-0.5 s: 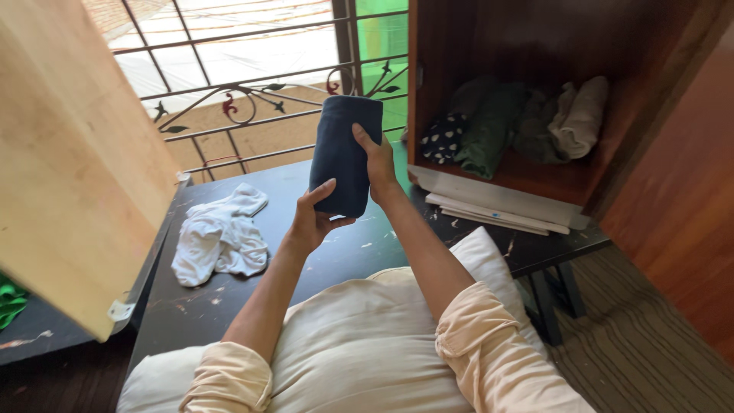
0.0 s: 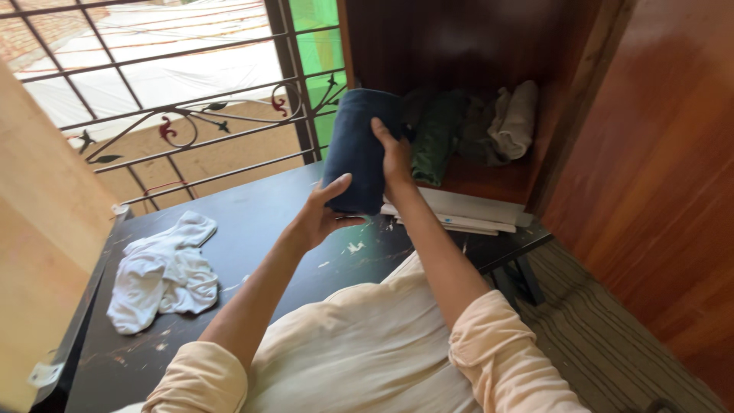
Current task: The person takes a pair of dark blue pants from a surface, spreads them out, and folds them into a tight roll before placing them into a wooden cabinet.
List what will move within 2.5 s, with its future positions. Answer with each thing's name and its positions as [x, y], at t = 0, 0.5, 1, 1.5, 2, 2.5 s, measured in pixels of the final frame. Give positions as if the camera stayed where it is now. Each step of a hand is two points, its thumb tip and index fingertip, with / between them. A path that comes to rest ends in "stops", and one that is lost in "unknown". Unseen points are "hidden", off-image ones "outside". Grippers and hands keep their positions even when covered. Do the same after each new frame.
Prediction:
rolled dark blue pants: [360, 151] [450, 132] [477, 131] [481, 143] [479, 134] [478, 136]
left hand: [345, 178]/[350, 174] [441, 153]/[428, 154] [474, 142]/[444, 149] [478, 171]/[444, 148] [481, 176]/[455, 139] [468, 175]/[443, 147]
right hand: [375, 121]/[368, 126] [470, 110]/[464, 120] [489, 124]/[503, 127] [484, 141]/[507, 140] [488, 137]/[508, 136] [473, 174]/[498, 144]

